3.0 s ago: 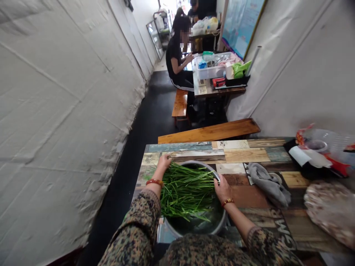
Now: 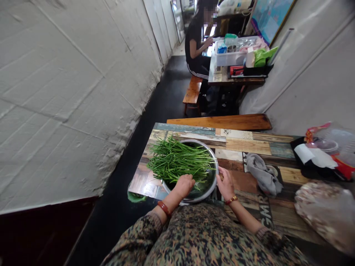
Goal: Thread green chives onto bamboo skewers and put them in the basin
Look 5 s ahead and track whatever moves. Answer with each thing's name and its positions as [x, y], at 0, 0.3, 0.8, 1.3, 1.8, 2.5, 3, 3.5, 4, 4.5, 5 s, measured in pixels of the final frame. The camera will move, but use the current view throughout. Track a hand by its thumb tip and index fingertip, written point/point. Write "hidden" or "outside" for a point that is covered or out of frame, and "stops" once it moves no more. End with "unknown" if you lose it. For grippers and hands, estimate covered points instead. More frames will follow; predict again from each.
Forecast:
round metal basin: [190, 172] [190, 172] [190, 172] [190, 172] [190, 172] [189, 164] stops
bunch of green chives: [179, 162] [179, 162] [179, 162] [179, 162] [179, 162] [180, 156] [188, 162] [189, 168] [189, 171] [189, 175] [192, 171]
left hand: [192, 185]/[191, 186] [195, 188]/[193, 189] [169, 148]/[174, 152] [183, 188]/[184, 189] [183, 187]/[184, 190] [197, 153]/[198, 156] [204, 159]/[202, 165] [205, 166]/[205, 172] [204, 168]/[206, 173] [204, 174]/[202, 181] [200, 166]/[201, 169]
right hand: [218, 175]/[218, 167] [214, 174]/[213, 166] [215, 173]/[213, 165] [216, 177]/[214, 169] [218, 178]/[219, 172] [213, 161]/[212, 162] [204, 158]/[201, 157] [203, 161]/[201, 160] [202, 163]/[201, 162] [199, 169]/[196, 167] [212, 156]/[210, 155]

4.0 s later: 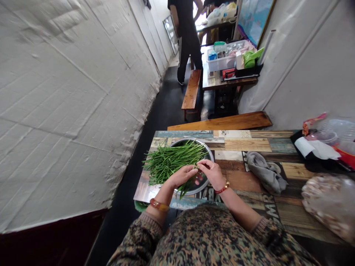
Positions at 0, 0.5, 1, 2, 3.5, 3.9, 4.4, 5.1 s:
bunch of green chives: [186, 174] [187, 178] [189, 174] [197, 166] [182, 154] stops
left hand: [199, 170]/[202, 175] [200, 176]/[200, 183] [195, 168]/[197, 171] [209, 163]/[208, 168] [202, 147]/[202, 148] [195, 142]/[195, 144] [198, 145]/[198, 146] [200, 147]/[199, 148]
right hand: [198, 165]/[197, 165] [195, 171]/[193, 170] [206, 158]/[205, 157] [211, 156]/[208, 155] [207, 170]/[204, 170] stops

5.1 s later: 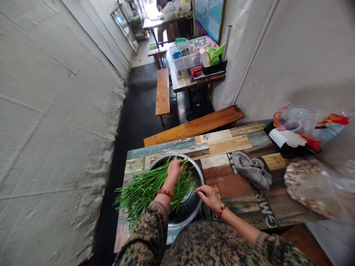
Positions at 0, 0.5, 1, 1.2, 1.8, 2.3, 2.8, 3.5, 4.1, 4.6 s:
bunch of green chives: [165, 183] [163, 186] [159, 192] [163, 191] [176, 206] [183, 210] [184, 210] [184, 214] [186, 214] [190, 220]
left hand: [184, 165]/[184, 165] [181, 165]/[181, 169] [178, 171]/[178, 177] [181, 176]/[181, 182] [191, 204]/[190, 205] [196, 212]/[196, 211] [197, 214]/[194, 211] [201, 222]/[195, 219] [199, 218]/[198, 215] [206, 224]/[205, 227]
right hand: [198, 192]/[195, 194] [189, 182]/[187, 179] [182, 191]/[181, 183] [183, 190]/[183, 189] [189, 197]/[186, 189] [192, 202]/[189, 195] [193, 205]/[191, 199] [195, 209]/[192, 202] [196, 206]/[192, 199] [195, 213]/[190, 203]

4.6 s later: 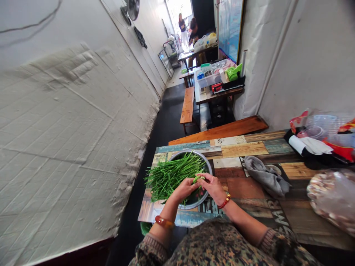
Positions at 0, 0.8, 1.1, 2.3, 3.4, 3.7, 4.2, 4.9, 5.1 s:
bunch of green chives: [193, 183] [191, 175] [182, 175] [182, 184] [179, 185] stops
left hand: [203, 183]/[203, 191] [185, 183]/[183, 185] [163, 182]/[165, 179] [176, 187]/[180, 180] [187, 157]/[187, 155] [187, 154]/[187, 155] [191, 165]/[193, 168] [192, 175]/[192, 168] [177, 183]/[177, 176]
right hand: [197, 179]/[195, 176] [215, 161]/[213, 161] [209, 162]/[209, 163] [195, 174]/[195, 174] [199, 183]/[197, 181] [202, 176]/[199, 176] [193, 162]/[193, 162] [200, 170]/[200, 170] [201, 168]/[203, 166]

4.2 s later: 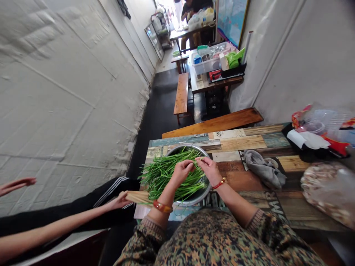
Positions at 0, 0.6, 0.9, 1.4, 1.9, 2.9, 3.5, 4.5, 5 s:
bundle of bamboo skewers: [140, 198] [140, 198] [140, 198] [140, 198] [148, 196] [144, 207] [127, 196] [240, 167] [296, 154]
left hand: [193, 164]/[196, 166] [195, 174]/[195, 167] [178, 183]/[177, 176] [139, 212]/[138, 207] [144, 201]/[149, 189] [143, 218]/[144, 214] [140, 205]/[142, 203] [224, 187]/[220, 180] [221, 185]/[216, 181]
right hand: [197, 160]/[195, 160] [205, 170]/[204, 169] [205, 166]/[206, 164] [190, 182]/[192, 176] [194, 182]/[198, 175] [194, 184]/[198, 178] [174, 183]/[176, 178] [241, 175]/[239, 165] [290, 161]/[301, 152]

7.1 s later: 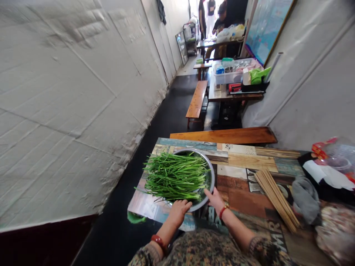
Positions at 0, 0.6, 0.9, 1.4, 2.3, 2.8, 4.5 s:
round metal basin: [191, 180] [178, 170] stops
bunch of green chives: [175, 180] [175, 180] [175, 180] [175, 180] [164, 169] [166, 167] [167, 165]
left hand: [188, 208]/[192, 205] [172, 185]/[174, 181] [173, 178]/[175, 175] [173, 174]/[174, 176] [178, 182]/[178, 185] [182, 171]/[184, 170] [177, 171]/[177, 170]
right hand: [204, 188]/[206, 185] [193, 179]/[195, 178] [194, 180]/[197, 176] unknown

